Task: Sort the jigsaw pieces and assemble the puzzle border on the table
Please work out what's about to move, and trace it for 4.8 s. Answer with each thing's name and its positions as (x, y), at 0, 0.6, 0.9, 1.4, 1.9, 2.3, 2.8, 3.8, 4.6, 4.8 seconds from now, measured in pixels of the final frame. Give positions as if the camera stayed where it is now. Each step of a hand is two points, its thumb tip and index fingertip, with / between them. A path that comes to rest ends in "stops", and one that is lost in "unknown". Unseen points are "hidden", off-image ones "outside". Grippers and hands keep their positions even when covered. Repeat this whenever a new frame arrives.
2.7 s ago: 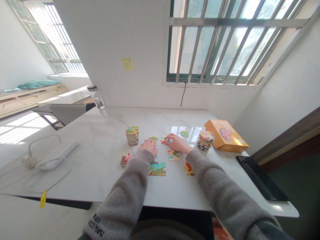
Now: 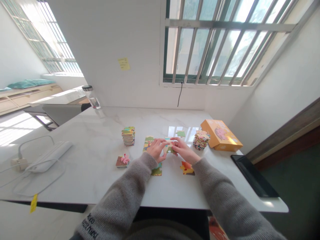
green, cream and blue jigsaw piece: (170, 147) (167, 146) (166, 147) (169, 146) (157, 141) stops
left hand: (164, 153)/(169, 144) (165, 151)/(167, 142) (163, 152)/(165, 143) (153, 148)/(154, 140) (150, 148)/(151, 142) (151, 149)/(151, 142) (155, 148)/(154, 142) stops
right hand: (170, 146)/(170, 141) (169, 145)/(170, 144) (171, 150)/(167, 144) (171, 150)/(168, 142) (159, 143)/(157, 139) (159, 141)/(156, 139) (159, 142)/(155, 139) (158, 142)/(154, 140) (165, 142)/(159, 138) (173, 143)/(167, 138)

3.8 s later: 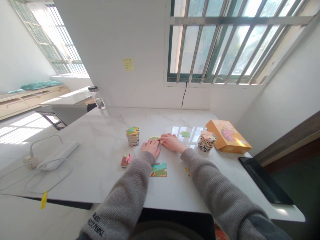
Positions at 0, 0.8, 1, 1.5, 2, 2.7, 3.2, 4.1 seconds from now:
light blue and coral jigsaw piece: hidden (166, 140) (175, 141) (171, 140) (166, 140) stops
left hand: (159, 149)/(160, 142) (159, 148)/(160, 142) (159, 148)/(160, 142) (159, 148)/(160, 142) (159, 148)/(160, 142) (159, 149)/(160, 142) (167, 156)/(167, 153) (158, 158)/(159, 154)
right hand: (162, 143)/(158, 140) (169, 142)/(163, 139) (178, 143)/(171, 138) (174, 146)/(168, 138) (168, 142)/(165, 140) (174, 142)/(169, 139) (184, 155)/(180, 151) (184, 156)/(178, 152)

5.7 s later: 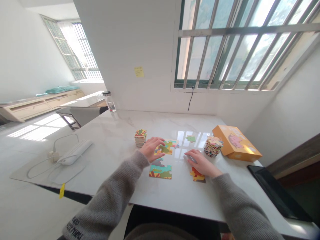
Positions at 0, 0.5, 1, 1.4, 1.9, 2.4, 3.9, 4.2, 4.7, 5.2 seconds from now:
green and yellow jigsaw piece: (166, 148) (176, 160) (180, 161) (178, 170) (177, 173) stops
brown tree trunk jigsaw piece: (141, 133) (141, 133) (141, 133) (141, 133) (141, 133) (141, 133) (141, 132) (140, 133) (166, 149) (177, 160)
left hand: (164, 153)/(164, 147) (174, 166)/(173, 158) (170, 160)/(172, 155) (164, 166)/(169, 168) (164, 174)/(169, 174) (164, 175)/(170, 173) (137, 136)/(139, 134) (137, 137)/(138, 132) (160, 155)/(162, 149) (170, 167)/(172, 161)
right hand: (189, 160)/(184, 156) (184, 161)/(181, 151) (182, 166)/(178, 158) (180, 175)/(175, 167) (181, 179)/(175, 172) (180, 178)/(175, 173) (196, 179)/(193, 171) (196, 178)/(194, 172) (197, 177)/(193, 171) (195, 169)/(190, 162)

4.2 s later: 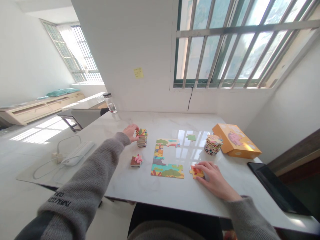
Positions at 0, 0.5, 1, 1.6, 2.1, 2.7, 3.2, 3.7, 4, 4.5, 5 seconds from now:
brown tree trunk jigsaw piece: (141, 133) (166, 148) (177, 158) (178, 161) (178, 158) (177, 155) (176, 156) (177, 156) (176, 156) (182, 156) (194, 153)
left hand: (138, 137)/(138, 132) (160, 154)/(163, 148) (171, 165)/(173, 159) (170, 164)/(174, 161) (174, 165)/(176, 156) (174, 164)/(175, 149) (170, 161)/(174, 151) (175, 162)/(174, 152) (171, 162)/(173, 153) (173, 165)/(175, 154) (171, 163)/(174, 160)
right hand: (197, 176)/(194, 169) (198, 175)/(194, 169) (195, 167)/(190, 160) (179, 155)/(175, 151) (181, 155)/(177, 151) (181, 153)/(184, 154) (179, 156)/(180, 148) (180, 154)/(183, 156) (178, 157)/(179, 152) (185, 162)/(181, 153) (198, 157)/(193, 153)

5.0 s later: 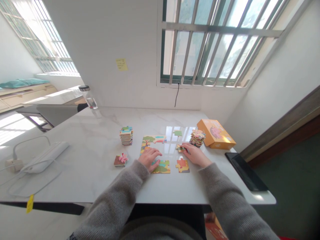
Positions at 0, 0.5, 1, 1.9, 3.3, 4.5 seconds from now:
green treetop jigsaw piece: (178, 133) (178, 133) (178, 133) (178, 141) stops
left hand: (158, 160)/(161, 156) (165, 159)/(167, 155) (172, 136)/(176, 133) (170, 144)/(177, 142) (171, 146)/(177, 145) (164, 167)/(166, 162)
right hand: (184, 151)/(180, 148) (185, 152)/(180, 148) (185, 154)/(180, 148) (183, 152)/(178, 147) (181, 155)/(177, 148) (187, 175)/(182, 170)

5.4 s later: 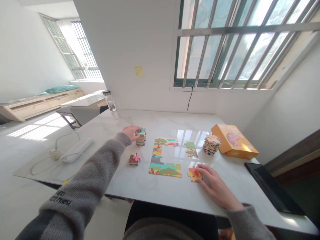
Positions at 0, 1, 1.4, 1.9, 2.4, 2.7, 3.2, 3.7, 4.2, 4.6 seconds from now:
turquoise and green striped jigsaw piece: (141, 131) (170, 150) (174, 151) (174, 150) (177, 147) (176, 147) (176, 151) (175, 153) (184, 150) (177, 153)
left hand: (139, 135)/(141, 132) (168, 155)/(170, 148) (171, 158)/(172, 153) (172, 157)/(174, 152) (174, 155)/(173, 145) (171, 153)/(172, 146) (170, 153)/(174, 148) (171, 158)/(172, 148) (169, 153)/(171, 147) (171, 157)/(173, 147)
right hand: (200, 179)/(195, 170) (200, 178)/(195, 169) (190, 168)/(184, 161) (176, 149)/(173, 145) (181, 147)/(182, 148) (180, 147)/(180, 147) (177, 153)/(175, 144) (178, 158)/(174, 147) (187, 152)/(184, 143) (181, 158)/(177, 147)

